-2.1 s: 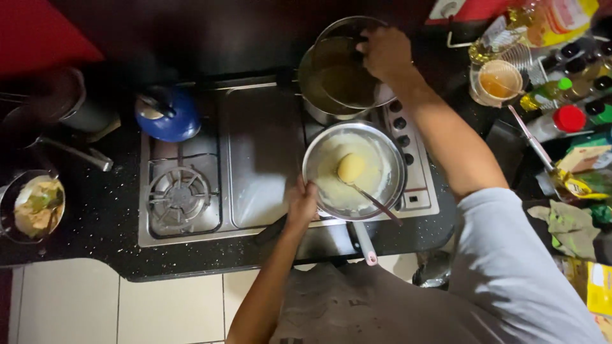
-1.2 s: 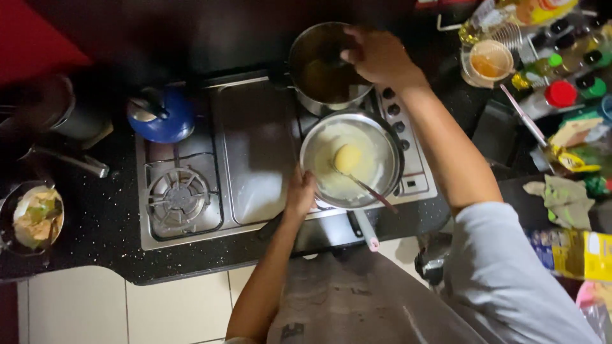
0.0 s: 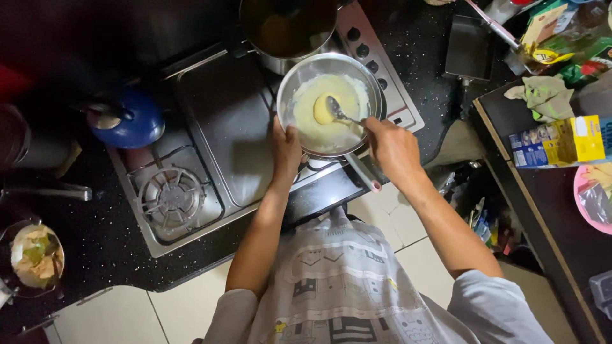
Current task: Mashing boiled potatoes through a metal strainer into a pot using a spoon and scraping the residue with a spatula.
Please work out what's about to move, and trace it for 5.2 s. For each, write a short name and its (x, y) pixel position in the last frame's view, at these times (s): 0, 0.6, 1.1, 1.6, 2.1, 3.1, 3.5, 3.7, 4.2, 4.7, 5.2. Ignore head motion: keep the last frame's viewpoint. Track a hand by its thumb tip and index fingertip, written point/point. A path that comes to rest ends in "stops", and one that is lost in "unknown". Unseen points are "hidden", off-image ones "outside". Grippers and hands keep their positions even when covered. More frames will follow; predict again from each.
metal mesh strainer: (329, 105) (326, 106) (330, 110) (334, 106) (329, 105) (328, 109) (328, 109) (326, 108) (326, 110) (325, 112) (321, 116)
metal spoon: (348, 118) (351, 111) (348, 115) (346, 107) (355, 112) (352, 107) (340, 130) (351, 109) (344, 131) (345, 108) (343, 121)
right hand: (372, 135)/(366, 124) (379, 128)/(370, 114) (380, 129)/(367, 116) (377, 131)/(366, 116) (382, 130)/(371, 115) (379, 120)/(374, 106) (366, 144)/(355, 129) (377, 130)/(366, 114) (365, 139)/(353, 128) (364, 123)/(357, 111) (368, 142)/(360, 129)

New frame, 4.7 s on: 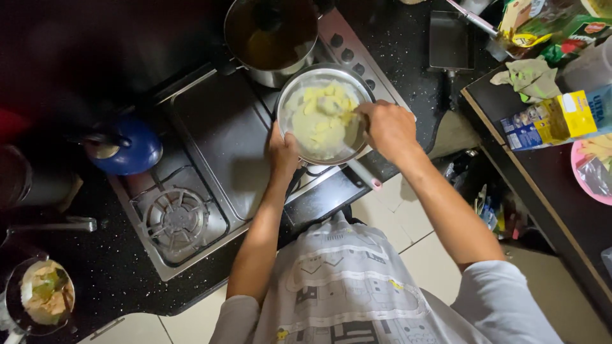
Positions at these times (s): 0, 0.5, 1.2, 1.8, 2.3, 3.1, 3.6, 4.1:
metal mesh strainer: (325, 116) (321, 120) (327, 114) (333, 110) (334, 113) (332, 110) stops
metal spoon: (344, 110) (343, 123) (340, 121) (346, 120) (349, 108) (351, 115) (335, 119) (334, 117)
left hand: (288, 134)/(288, 116) (285, 136)/(284, 121) (293, 135)/(290, 116) (300, 132)/(300, 115) (298, 132)/(296, 112) (296, 130)/(293, 113) stops
right hand: (365, 122)/(357, 111) (371, 141)/(362, 129) (366, 126)/(354, 119) (362, 129)/(353, 122) (372, 117)/(363, 108) (373, 119)/(360, 114) (364, 137)/(350, 120) (363, 124)/(348, 112)

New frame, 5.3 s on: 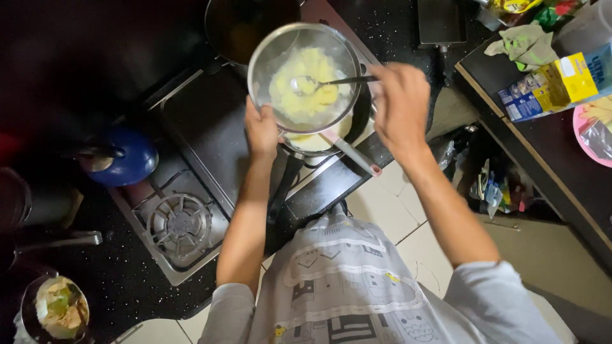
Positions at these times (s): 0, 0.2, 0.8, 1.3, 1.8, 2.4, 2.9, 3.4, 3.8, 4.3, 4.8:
metal mesh strainer: (304, 78) (300, 63) (301, 60) (301, 59) (303, 61) (301, 62) (304, 61) (304, 65) (302, 63) stops
pink spatula with grey handle: (348, 150) (348, 150) (342, 148) (347, 147) (335, 164) (351, 146) (351, 134) (377, 110) (343, 135) (331, 153) (347, 138)
left hand: (267, 104)/(265, 90) (261, 90)/(260, 76) (260, 81)/(261, 69) (260, 83)/(259, 70) (262, 83)/(260, 69) (261, 84)/(259, 69) (263, 83)/(263, 71) (263, 86)/(263, 72) (261, 83)/(262, 73) (260, 81)/(259, 69) (259, 80)/(259, 67)
right hand: (376, 90)/(373, 76) (353, 155)/(362, 135) (360, 149)/(357, 134) (392, 143)/(385, 132) (367, 165)/(355, 145) (370, 163)/(363, 139) (370, 144)/(355, 125) (427, 95)/(428, 92) (379, 143)/(363, 126) (366, 164)/(351, 147) (375, 156)/(360, 134)

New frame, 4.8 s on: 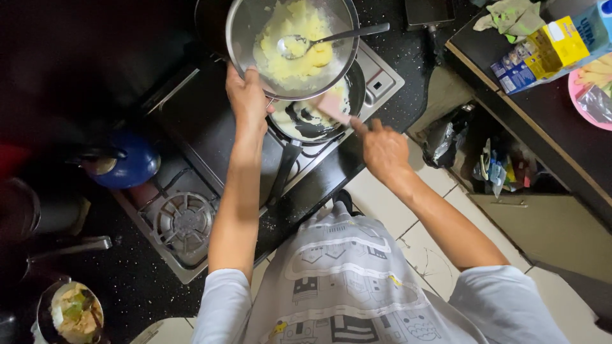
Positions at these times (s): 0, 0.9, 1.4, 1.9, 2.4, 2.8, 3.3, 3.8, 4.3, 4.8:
metal mesh strainer: (293, 42) (296, 45) (298, 45) (296, 45) (295, 46) (298, 46) (293, 54) (292, 78) (300, 81) (301, 79)
metal spoon: (329, 39) (329, 39) (329, 39) (329, 39) (329, 39) (329, 39) (329, 39) (329, 39) (303, 65) (293, 76)
pink spatula with grey handle: (344, 118) (367, 96) (360, 100) (374, 94) (350, 124) (355, 112) (362, 103) (371, 118) stops
left hand: (251, 67)/(250, 54) (255, 68)/(255, 57) (257, 68)/(255, 53) (254, 68)/(251, 52) (255, 67)/(255, 55) (257, 69)/(256, 55) (256, 83)/(252, 68) (260, 101)/(257, 88) (265, 105)/(256, 85) (265, 103)/(257, 82)
right hand: (375, 139)/(358, 117) (386, 134)/(376, 101) (374, 125)/(365, 104) (410, 81)/(393, 86) (390, 127)/(383, 119) (374, 134)/(364, 112) (382, 123)/(369, 107) (384, 88)/(388, 72) (344, 98)/(325, 89) (343, 107)/(329, 99)

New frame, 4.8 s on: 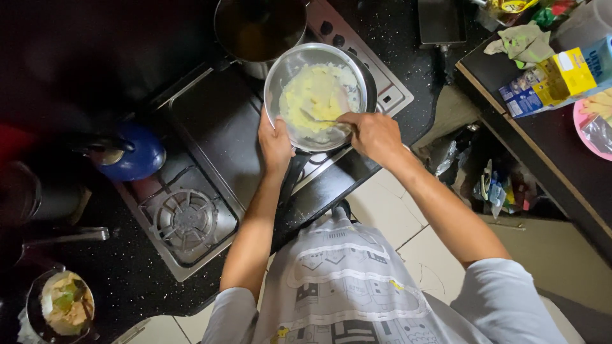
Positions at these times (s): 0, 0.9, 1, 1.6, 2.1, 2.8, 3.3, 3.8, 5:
metal mesh strainer: (316, 97) (323, 95) (328, 97) (321, 92) (313, 86) (313, 93) (313, 91) (313, 92) (319, 88)
metal spoon: (321, 118) (335, 116) (343, 105) (348, 105) (332, 118) (337, 96) (352, 75) (352, 72) (361, 96)
left hand: (278, 119)/(272, 97) (282, 111)/(277, 91) (286, 113)/(282, 92) (279, 103)/(279, 81) (273, 102)/(269, 80) (273, 114)/(269, 88) (273, 110)/(267, 88) (274, 114)/(269, 93) (280, 114)/(275, 97)
right hand: (356, 128)/(343, 119) (364, 127)/(348, 114) (365, 120)/(351, 108) (368, 107)/(350, 95) (354, 127)/(344, 114) (356, 116)/(339, 104) (353, 106)/(337, 96) (369, 112)/(351, 93) (374, 128)/(362, 119)

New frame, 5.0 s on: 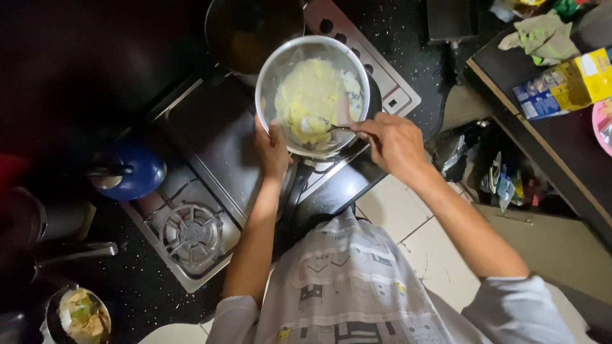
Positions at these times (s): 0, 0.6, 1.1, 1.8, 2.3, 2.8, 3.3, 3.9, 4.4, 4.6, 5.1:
metal spoon: (328, 126) (324, 127) (333, 102) (326, 116) (336, 89) (340, 117) (336, 96) (332, 108) (321, 127) (328, 119) (342, 92)
right hand: (366, 136)/(354, 127) (366, 136)/(345, 120) (356, 116)/(345, 105) (355, 131)/(338, 117) (362, 122)/(353, 96) (358, 130)/(359, 116) (358, 121)/(355, 103) (357, 126)/(350, 109) (365, 137)/(342, 125) (354, 132)/(343, 120) (371, 110)/(357, 98)

